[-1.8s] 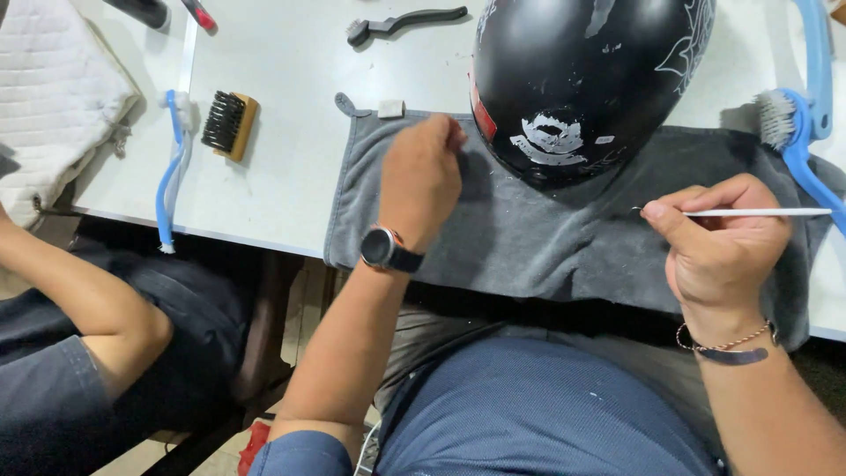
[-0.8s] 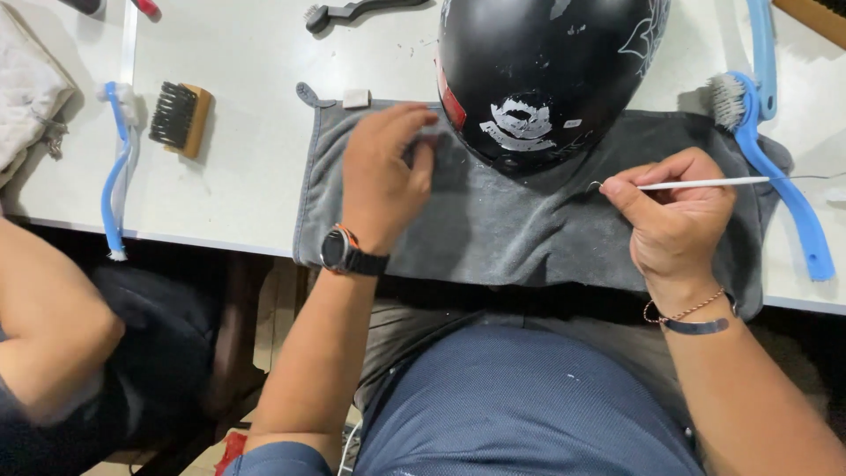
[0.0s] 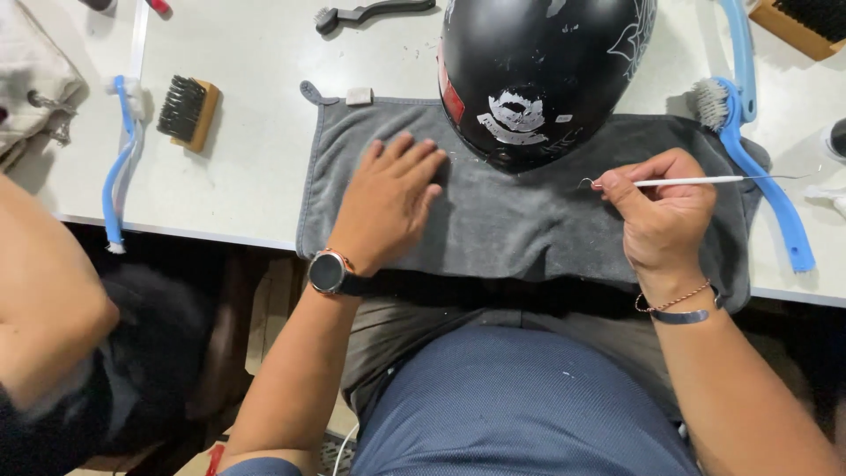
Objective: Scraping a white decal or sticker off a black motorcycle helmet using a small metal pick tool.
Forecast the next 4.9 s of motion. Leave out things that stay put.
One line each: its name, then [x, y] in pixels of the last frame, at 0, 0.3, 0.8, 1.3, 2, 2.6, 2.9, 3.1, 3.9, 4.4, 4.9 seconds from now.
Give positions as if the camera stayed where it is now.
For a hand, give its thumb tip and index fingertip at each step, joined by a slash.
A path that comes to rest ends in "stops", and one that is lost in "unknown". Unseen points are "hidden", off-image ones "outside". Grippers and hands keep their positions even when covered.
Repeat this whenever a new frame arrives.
white-handled metal pick tool: [678, 181] [677, 181] [673, 181] [667, 183] [666, 184] [659, 190] [665, 187] [671, 182] [679, 174] [706, 62] [660, 49]
left hand: [439, 187]/[443, 153] [419, 166]/[411, 114] [488, 169]/[454, 96] [494, 115]/[494, 112] [446, 119]/[443, 98] [445, 157]/[446, 118] [447, 161]/[444, 118] [447, 161]/[444, 118] [441, 159]/[439, 116] [554, 155]/[523, 24] [555, 143]/[515, 34]
right hand: [605, 171]/[630, 181] [608, 167]/[632, 179] [610, 168]/[622, 174] [609, 169]/[614, 174] [608, 169]/[610, 178] [602, 173]/[604, 179] [611, 169]/[611, 169] [617, 163]/[624, 168] [629, 161]/[648, 166] [605, 66]/[647, 75] [568, 55]/[609, 73]

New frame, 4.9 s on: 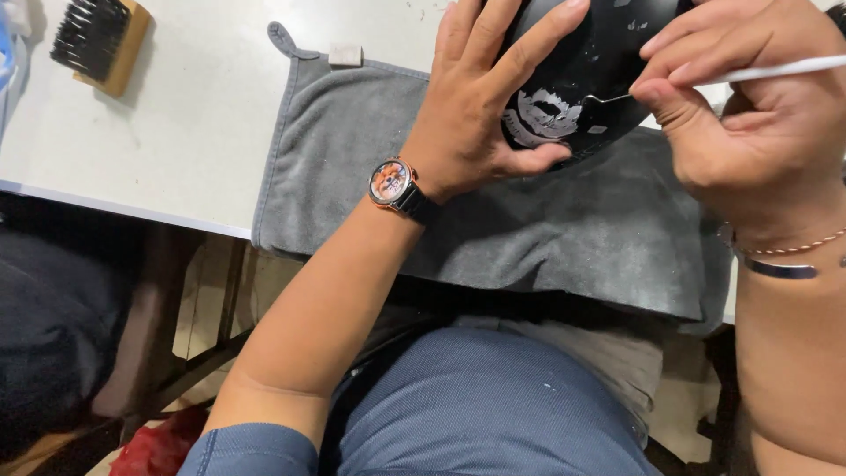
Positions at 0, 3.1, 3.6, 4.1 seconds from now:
white-handled metal pick tool: [753, 74] hidden hidden [726, 75]
left hand: [582, 153]/[570, 16] [569, 146]/[541, 50] [567, 148]/[540, 56] [567, 144]/[542, 59]

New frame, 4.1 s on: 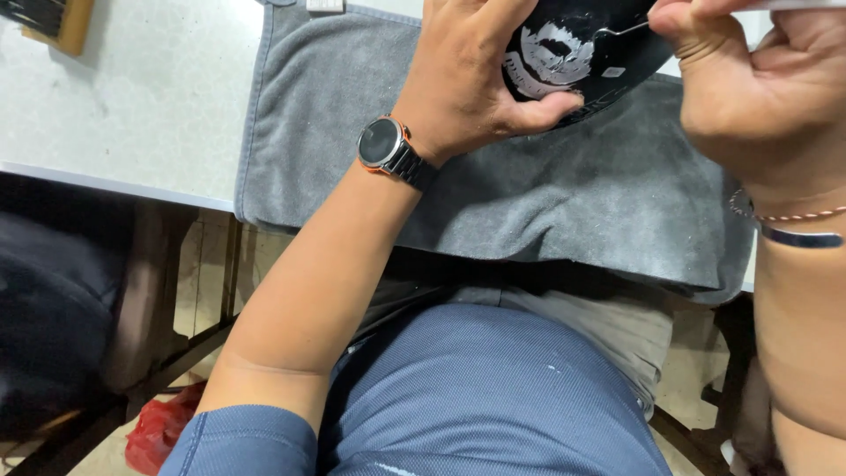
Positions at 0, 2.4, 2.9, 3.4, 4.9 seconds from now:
white-handled metal pick tool: [767, 4] [766, 1] [772, 0] [768, 3] [786, 8]
right hand: outside/[691, 25] outside/[672, 27] outside/[703, 18] outside/[687, 30] [657, 2]/[712, 22]

